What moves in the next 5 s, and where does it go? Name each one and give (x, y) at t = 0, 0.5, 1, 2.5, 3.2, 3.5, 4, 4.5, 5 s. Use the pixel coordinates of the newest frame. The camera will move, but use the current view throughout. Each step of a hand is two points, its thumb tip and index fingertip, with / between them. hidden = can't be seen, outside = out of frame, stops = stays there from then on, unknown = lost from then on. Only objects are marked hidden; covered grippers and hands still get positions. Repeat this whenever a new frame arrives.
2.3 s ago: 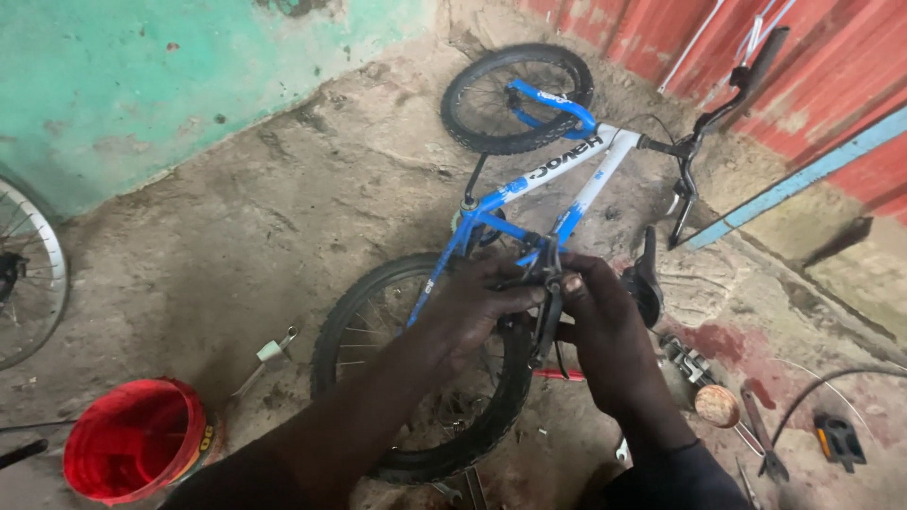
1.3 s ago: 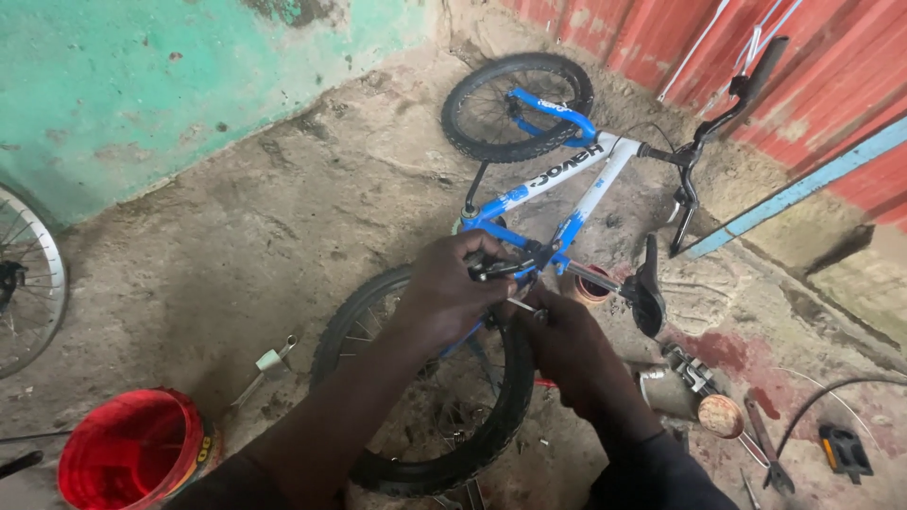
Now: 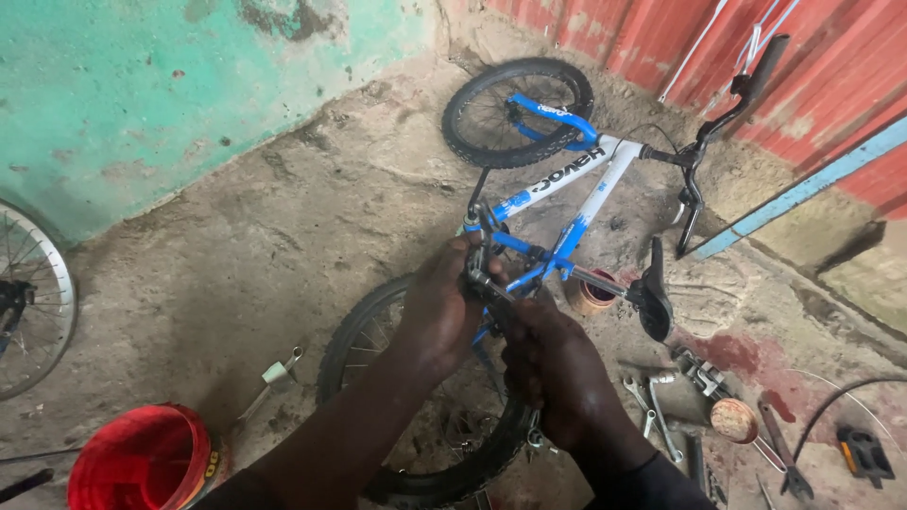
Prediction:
black and silver bicycle brake arms: (479, 255) (490, 263) (463, 290) (538, 305) (536, 305) (542, 303) (543, 303) (521, 253) (521, 255)
folding hex key tool: (530, 382) (540, 386) (515, 308) (580, 359) (578, 354) (575, 356) (575, 355) (566, 317) (556, 307)
left hand: (461, 243)/(481, 237) (481, 245)/(510, 250) (467, 249)/(474, 286) (531, 281)/(542, 314) (537, 284)/(544, 278) (541, 284)/(549, 290) (540, 285)/(544, 284) (506, 263)/(507, 282) (529, 269)/(522, 290)
right hand: (531, 303)/(526, 332) (541, 303)/(531, 322) (537, 297)/(523, 323) (575, 267)/(554, 285) (584, 265)/(560, 279) (582, 266)/(556, 275) (585, 267)/(561, 276) (553, 284)/(544, 298) (527, 297)/(526, 306)

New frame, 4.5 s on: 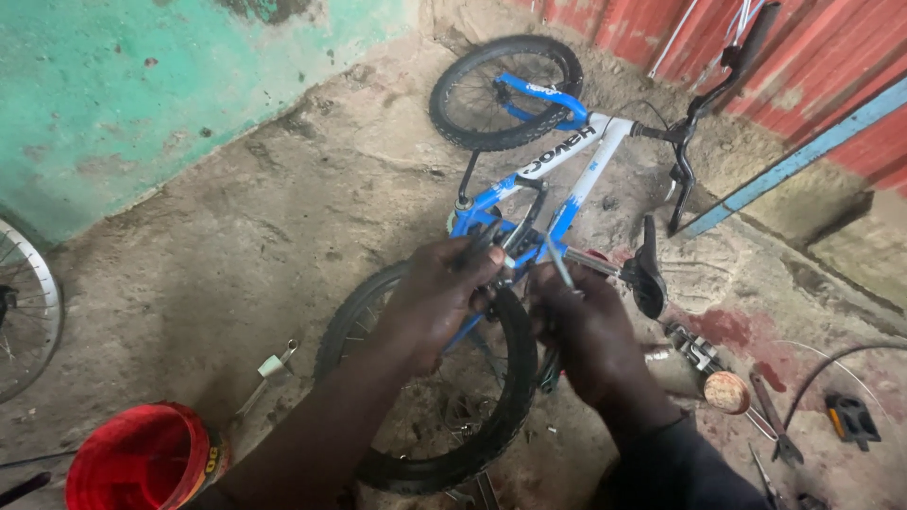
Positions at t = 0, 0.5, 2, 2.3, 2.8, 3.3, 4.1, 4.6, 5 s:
folding hex key tool: (558, 305) (547, 295) (535, 292) (532, 294) (528, 286) (534, 298) (526, 290) (531, 295) (533, 295)
left hand: (495, 252)/(497, 270) (518, 256)/(512, 279) (514, 255)/(509, 277) (508, 255)/(509, 274) (498, 249)/(504, 258) (508, 260)/(511, 269) stops
right hand: (544, 272)/(535, 286) (517, 285)/(518, 295) (508, 283)/(502, 298) (502, 295)/(502, 302) (511, 284)/(501, 316) (503, 295)/(505, 300) (506, 285)/(505, 305) (506, 295)/(503, 297) (510, 299)/(508, 297)

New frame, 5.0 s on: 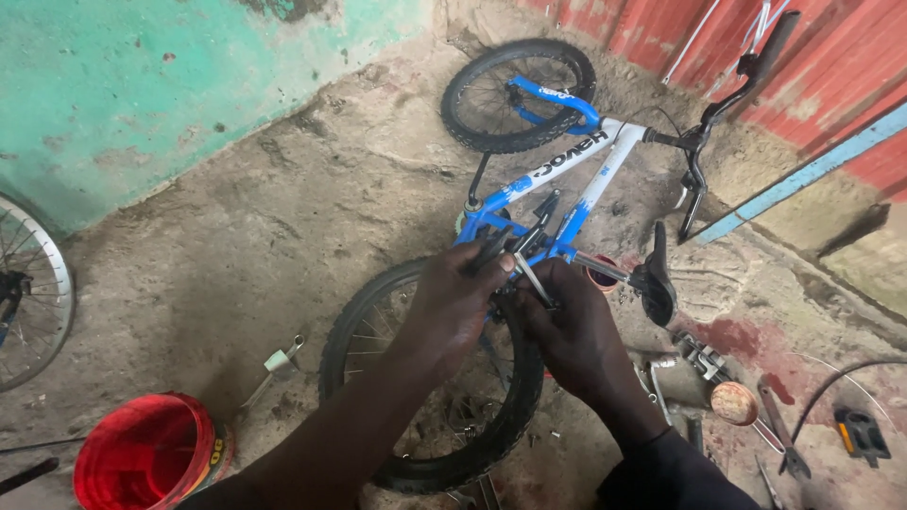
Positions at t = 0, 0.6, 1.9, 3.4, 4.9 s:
black and silver bicycle brake arms: (513, 244) (523, 249) (516, 241) (535, 245) (483, 338)
left hand: (522, 256)/(520, 269) (525, 266)/(522, 279) (526, 255)/(523, 268) (506, 269)/(518, 264) (497, 334)/(502, 329)
right hand: (520, 298)/(517, 296) (517, 285)/(507, 313) (519, 285)/(519, 298) (518, 290)/(523, 290) (550, 456)/(537, 444)

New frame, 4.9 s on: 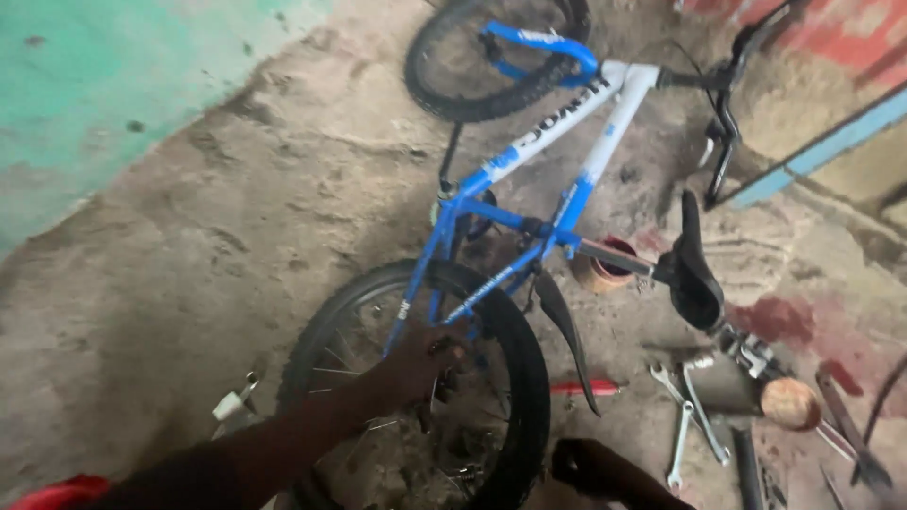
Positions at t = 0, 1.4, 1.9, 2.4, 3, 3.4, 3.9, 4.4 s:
black and silver bicycle brake arms: (442, 361) (394, 315) stops
small orange tub of red grease: (608, 265) (571, 278) (573, 275) (556, 278) stops
left hand: (460, 355)/(465, 345) (411, 312)/(413, 305) (411, 313)/(414, 306) (408, 317)/(407, 308) (409, 316)/(408, 307) (409, 309)/(410, 305) (410, 311)/(410, 307) (410, 317)/(410, 310)
right hand: (544, 480)/(528, 465) (559, 306)/(570, 289) (566, 304)/(583, 283) (476, 343)/(464, 322) (435, 368)/(438, 316) (435, 330)/(445, 293) (428, 323)/(448, 310) (447, 373)/(440, 317)

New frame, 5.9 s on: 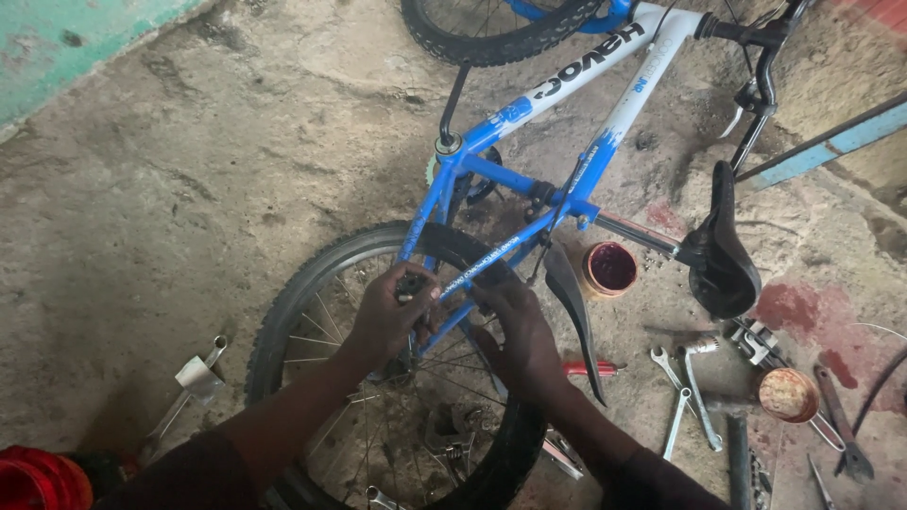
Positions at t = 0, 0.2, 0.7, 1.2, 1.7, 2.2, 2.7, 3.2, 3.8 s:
right hand: (473, 329)/(472, 292) (469, 337)/(464, 319) (479, 311)/(482, 296) (492, 311)/(478, 301) (461, 370)/(468, 306) (498, 309)/(473, 294) (518, 299)/(473, 290) (470, 328)/(475, 290) (477, 321)/(475, 299)

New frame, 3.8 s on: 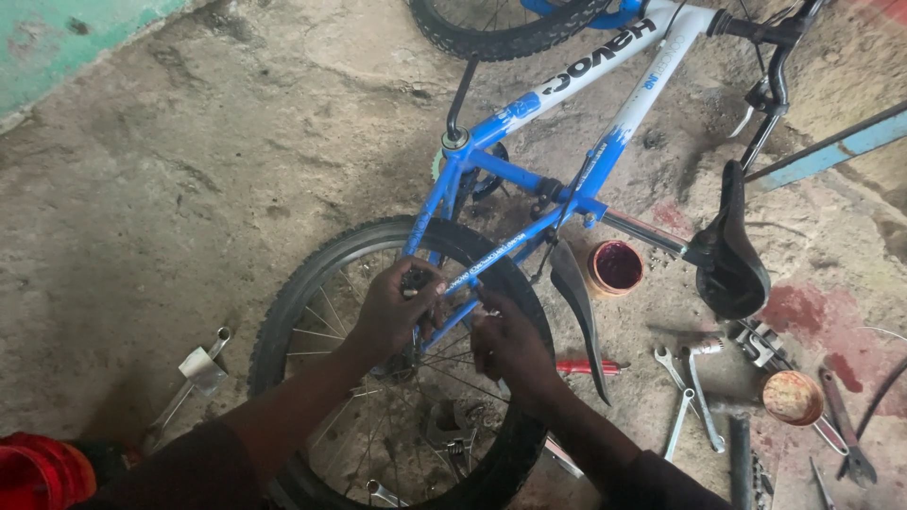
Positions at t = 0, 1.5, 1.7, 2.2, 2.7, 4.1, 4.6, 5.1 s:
black and silver bicycle brake arms: (414, 283) (413, 282) (411, 283) (434, 296) (440, 296) (460, 299) (487, 316) (488, 316)
left hand: (442, 285)/(441, 280) (440, 291)/(441, 280) (441, 285)/(440, 279) (457, 306)/(447, 275) (461, 315)/(457, 285) (474, 315)/(482, 289) (504, 340)/(519, 308) (504, 337)/(516, 315)
right hand: (481, 318)/(479, 296) (500, 312)/(480, 287) (510, 310)/(479, 292) (505, 324)/(482, 293) (622, 279)/(631, 262) (617, 303)/(627, 276) (531, 334)/(513, 307) (518, 344)/(500, 296)

